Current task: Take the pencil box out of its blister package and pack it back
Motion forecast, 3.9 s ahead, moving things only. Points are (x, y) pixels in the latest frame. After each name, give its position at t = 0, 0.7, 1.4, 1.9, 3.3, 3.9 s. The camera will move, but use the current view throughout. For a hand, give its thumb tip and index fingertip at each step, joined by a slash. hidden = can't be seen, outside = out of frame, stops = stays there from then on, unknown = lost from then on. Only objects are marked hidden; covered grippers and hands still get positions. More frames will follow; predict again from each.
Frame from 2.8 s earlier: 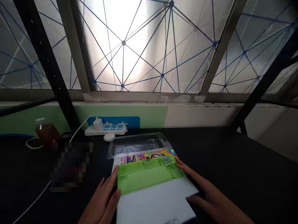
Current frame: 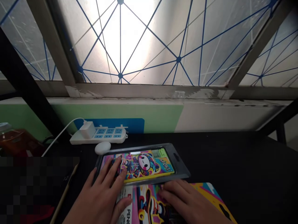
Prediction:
colorful cartoon pencil box with green interior: (139, 167) (133, 168) (135, 179) (134, 178) (135, 197) hidden
clear plastic blister tray: (142, 167) (136, 167) (138, 179) (138, 179) (130, 203) hidden
printed cardboard backing card: (175, 205) (209, 195) (215, 179) (218, 173) (195, 181) (158, 180)
left hand: (126, 194)/(127, 171) (118, 191)/(127, 170) (123, 196)/(129, 177) (121, 201)/(131, 178) (101, 167)/(102, 151) (107, 163)/(105, 153)
right hand: outside/(157, 198) (192, 165)/(202, 178) (198, 153)/(206, 164) (201, 149)/(202, 156) (182, 166)/(178, 151) (163, 155)/(164, 146)

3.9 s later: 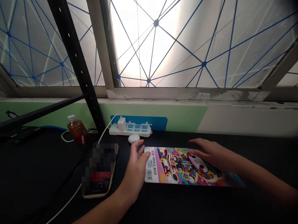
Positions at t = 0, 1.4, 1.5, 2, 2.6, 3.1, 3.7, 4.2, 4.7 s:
colorful cartoon pencil box with green interior: hidden (194, 170) (192, 171) (190, 165) (189, 162) (178, 162) (167, 163) (157, 163) (167, 162)
clear plastic blister tray: hidden (195, 172) (193, 172) (192, 165) (192, 163) (180, 162) (168, 162) (157, 161) (168, 162)
printed cardboard backing card: (189, 166) (194, 183) (188, 186) (189, 152) (189, 153) (181, 161) (194, 163) (207, 160) (213, 156)
left hand: (148, 148)/(142, 141) (169, 194)/(167, 160) (166, 201)/(168, 162) (153, 182)/(174, 158) (157, 161)/(164, 157) (164, 175)/(168, 177) (165, 174)/(157, 149) (163, 175)/(160, 152) (166, 179)/(165, 157)

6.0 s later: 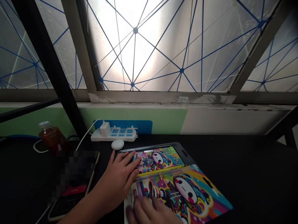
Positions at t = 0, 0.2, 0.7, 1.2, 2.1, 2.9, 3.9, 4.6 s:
colorful cartoon pencil box with green interior: (155, 161) (154, 160) (154, 160) (154, 160) (168, 221) outside (167, 220) (170, 221)
printed cardboard backing card: (175, 196) (169, 191) (170, 192) (169, 186) stops
left hand: (135, 169)/(143, 158) (134, 170)/(143, 159) (137, 172)/(143, 159) (139, 171)/(144, 155) outside/(138, 217) outside/(121, 190) outside/(130, 190) outside/(119, 184)
right hand: (131, 215)/(131, 207) (133, 204)/(130, 195) (136, 203)/(142, 195) (166, 166)/(165, 150) outside (209, 186)/(199, 186) (198, 201)/(183, 187) (168, 194)/(164, 190)

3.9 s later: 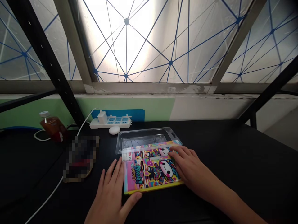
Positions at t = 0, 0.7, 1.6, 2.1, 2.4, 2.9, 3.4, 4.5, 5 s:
colorful cartoon pencil box with green interior: (154, 174) (155, 175) (154, 175) (157, 171) (154, 172) (154, 170) (154, 160) (144, 139) (143, 139)
printed cardboard backing card: (153, 153) (153, 153) (153, 153) (153, 153) (153, 153) (153, 153) (153, 153) (159, 150) (166, 152)
left hand: (132, 188)/(126, 159) (129, 189)/(117, 155) (125, 188)/(124, 160) (126, 189)/(123, 162) unknown
right hand: (175, 161)/(166, 155) (155, 158)/(152, 158) (185, 183)/(179, 177) (198, 188)/(187, 175) (193, 184)/(189, 161) (187, 169)/(186, 159) (188, 163)/(186, 149) (157, 164)/(152, 160) unknown

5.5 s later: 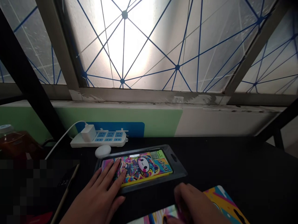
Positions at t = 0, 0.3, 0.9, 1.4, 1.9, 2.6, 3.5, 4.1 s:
colorful cartoon pencil box with green interior: (137, 169) (137, 184) (138, 185) (139, 185) (139, 199) (123, 215) (148, 181) (159, 165)
clear plastic blister tray: (140, 169) (139, 185) (141, 187) (142, 187) (136, 201) (120, 216) (148, 182) (161, 166)
printed cardboard backing card: (191, 215) (219, 202) (222, 187) (231, 187) (206, 200) (193, 199) (176, 204) (159, 177)
left hand: (121, 193)/(125, 170) (123, 203)/(124, 187) (124, 202)/(130, 182) (126, 203)/(131, 183) outside/(146, 204) (106, 179)/(108, 162) (120, 176)/(112, 165) (96, 168)/(109, 176)
right hand: (169, 214)/(181, 208) (194, 174)/(204, 182) (198, 163)/(202, 169) (201, 162)/(203, 165) (180, 169)/(186, 178) (159, 171)/(159, 166) (188, 175)/(187, 176) (198, 173)/(207, 173)

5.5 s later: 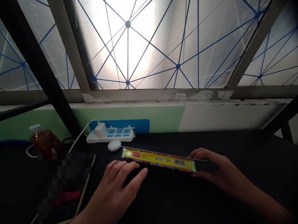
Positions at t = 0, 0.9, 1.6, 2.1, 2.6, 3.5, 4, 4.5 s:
colorful cartoon pencil box with green interior: (159, 160) hidden (151, 168) (153, 168) (154, 167) (152, 166) (170, 181) outside
clear plastic blister tray: (164, 161) hidden (153, 168) (157, 169) (157, 170) (148, 168) stops
printed cardboard backing card: (164, 158) (166, 163) (204, 160) (239, 165) (173, 205) (169, 215) stops
left hand: (129, 180)/(146, 169) (136, 185)/(138, 159) (141, 196)/(145, 174) (136, 183)/(141, 175) (133, 178)/(142, 173) (134, 179)/(141, 166) (141, 199)/(146, 180) outside/(157, 219)
right hand: (193, 171)/(195, 162) (177, 211)/(161, 171) (186, 172)/(172, 162) (226, 176)/(203, 160) (132, 212)/(132, 201) (155, 170)/(154, 154) (185, 185)/(169, 179) outside

